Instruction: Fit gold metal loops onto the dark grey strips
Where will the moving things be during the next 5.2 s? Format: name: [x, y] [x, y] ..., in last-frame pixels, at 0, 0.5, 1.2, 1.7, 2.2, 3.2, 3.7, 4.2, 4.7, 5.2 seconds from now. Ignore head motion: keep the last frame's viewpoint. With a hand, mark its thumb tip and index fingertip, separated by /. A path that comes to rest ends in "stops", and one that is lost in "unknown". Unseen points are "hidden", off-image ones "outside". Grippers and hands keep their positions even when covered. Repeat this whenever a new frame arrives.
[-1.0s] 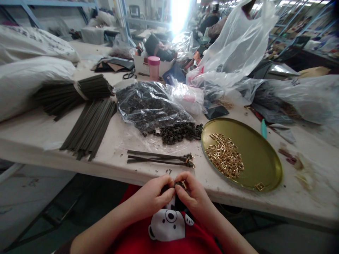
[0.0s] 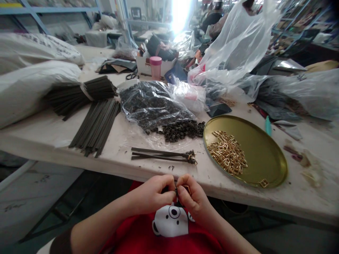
dark grey strip: [175, 189] [179, 180] [177, 187] [177, 189] [177, 183] [176, 185] [178, 176] [178, 174] [180, 184] [180, 185]
gold metal buckle: [186, 188] [194, 178] [188, 185] [188, 188] [187, 184] [183, 184] [184, 174] [185, 174] [186, 184] [186, 184]
left hand: [175, 195]/[171, 198] [176, 184]/[178, 182] [179, 188]/[174, 192] [178, 190]/[175, 192] [178, 186]/[176, 192] [175, 188]/[174, 196] [176, 178]/[178, 183] [173, 177]/[177, 173] [175, 188]/[179, 192] [182, 188]/[180, 197]
right hand: [178, 188]/[178, 191] [185, 177]/[184, 179] [181, 182]/[179, 185] [180, 186]/[175, 185] [180, 183]/[173, 177] [182, 188]/[179, 187] [186, 177]/[184, 175] [190, 175]/[183, 174] [191, 179]/[184, 178] [189, 177]/[184, 175]

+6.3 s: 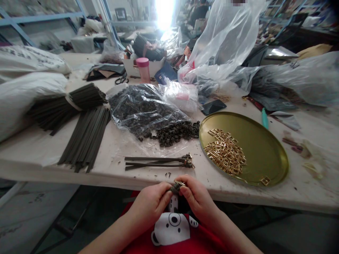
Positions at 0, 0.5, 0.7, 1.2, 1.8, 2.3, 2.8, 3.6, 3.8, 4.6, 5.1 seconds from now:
dark grey strip: [175, 189] [176, 196] [175, 195] [175, 192] [172, 182] [170, 186] [169, 200] [168, 192] [169, 193] [168, 202] [168, 220]
gold metal buckle: [180, 184] [182, 190] [181, 189] [179, 184] [174, 181] [175, 183] [175, 198] [172, 192] [174, 193] [173, 198] [174, 219]
left hand: [172, 192]/[174, 197] [175, 202]/[173, 212] [174, 201]/[172, 211] [174, 200]/[177, 208] [161, 190]/[168, 176] [167, 189]/[170, 193] [169, 207]/[166, 213] [173, 195]/[174, 203] [174, 198]/[175, 207] [172, 208]/[173, 219] [169, 223]/[161, 240]
right hand: [180, 187]/[174, 185] [180, 193]/[179, 197] [180, 191]/[176, 193] [180, 183]/[177, 193] [178, 180]/[172, 180] [178, 182]/[174, 178] [174, 196]/[175, 195] [175, 189]/[177, 192] [175, 193]/[178, 195] [176, 198]/[175, 193] [178, 223]/[172, 222]

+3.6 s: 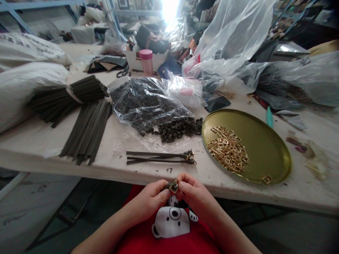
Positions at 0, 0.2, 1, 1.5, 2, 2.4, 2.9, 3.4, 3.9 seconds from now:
dark grey strip: [169, 186] [170, 187] [170, 196] [170, 213] [167, 219] [165, 232] [164, 253] outside outside
gold metal buckle: [174, 186] [176, 187] [175, 193] [175, 213] [172, 219] [171, 231] [172, 251] outside outside
left hand: [175, 190]/[175, 197] [176, 193]/[176, 201] [174, 202]/[174, 212] [171, 217]/[162, 232] [166, 222]/[164, 238] [164, 238]/[157, 250] outside outside outside
right hand: [177, 184]/[179, 187] [177, 188]/[180, 190] [178, 193]/[177, 188] [179, 217]/[173, 216] [177, 223]/[170, 217] [175, 238]/[169, 230] outside/[170, 248] outside outside

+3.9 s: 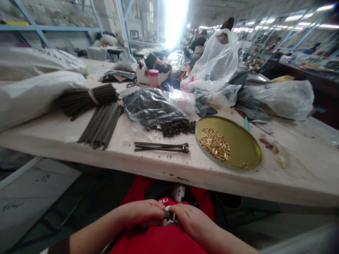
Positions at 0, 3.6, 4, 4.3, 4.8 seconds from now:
dark grey strip: hidden [108, 132] [106, 125] [170, 152] [175, 161]
left hand: [164, 220]/[164, 225] [119, 119]/[116, 117] [117, 110]/[118, 111] [164, 157]/[164, 160] [174, 164]/[175, 164]

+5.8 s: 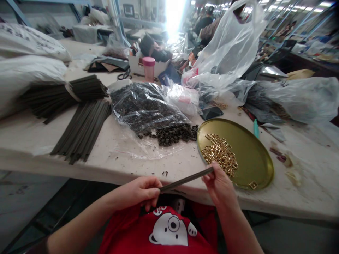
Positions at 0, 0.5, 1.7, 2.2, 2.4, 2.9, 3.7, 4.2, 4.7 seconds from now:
dark grey strip: [177, 183] [125, 183] [165, 203] [163, 209] [163, 210] [171, 192] [171, 177] [163, 167] [160, 175]
small dark keeper loop: hidden hidden hidden hidden hidden hidden hidden [185, 142] [179, 157]
left hand: [163, 193]/[160, 196] [136, 146]/[133, 147] [183, 191]/[187, 187] [184, 193]/[182, 191] [184, 195]/[181, 192] [178, 190]/[177, 189] [172, 181]/[171, 185] [169, 167]/[166, 167] [168, 169]/[164, 173]
right hand: [210, 164]/[212, 173] [187, 185]/[187, 192] [192, 172]/[194, 187] [188, 176]/[193, 191] [185, 177]/[188, 192] [179, 188]/[177, 188] [179, 171]/[177, 170] [184, 143]/[184, 144] [180, 155]/[178, 151]

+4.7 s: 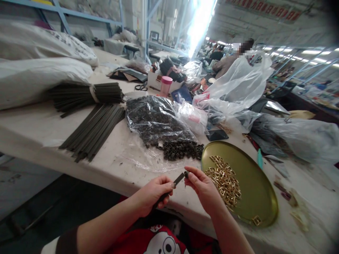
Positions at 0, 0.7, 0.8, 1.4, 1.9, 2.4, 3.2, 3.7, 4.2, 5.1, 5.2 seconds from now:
dark grey strip: [167, 190] [180, 201] [183, 199] [185, 180] [180, 175] [176, 189] [174, 189] [174, 190] [177, 187] [175, 198] [175, 198]
small dark keeper loop: [186, 174] [188, 196] [186, 195] [184, 182] [181, 174] [174, 191] [176, 188] [175, 190] hidden hidden hidden
gold metal buckle: hidden hidden hidden [213, 155] [192, 175] [182, 197] [186, 189] [187, 188] [190, 188] [181, 199] [182, 199]
left hand: [176, 185]/[171, 189] [183, 205]/[183, 203] [187, 201]/[184, 190] [188, 181]/[182, 188] [191, 178]/[187, 182] [185, 194]/[180, 200] [188, 194]/[185, 196] [181, 192]/[182, 195] [185, 188]/[181, 198] [185, 205]/[183, 206] [184, 203]/[182, 205]
right hand: [188, 173]/[185, 168] [191, 195]/[193, 182] [188, 196]/[191, 180] [217, 156]/[214, 158] [194, 182]/[193, 186] [184, 203]/[183, 193] [186, 199]/[185, 186] [194, 191]/[186, 180] [194, 189]/[192, 181] [185, 196]/[182, 192] [186, 196]/[183, 193]

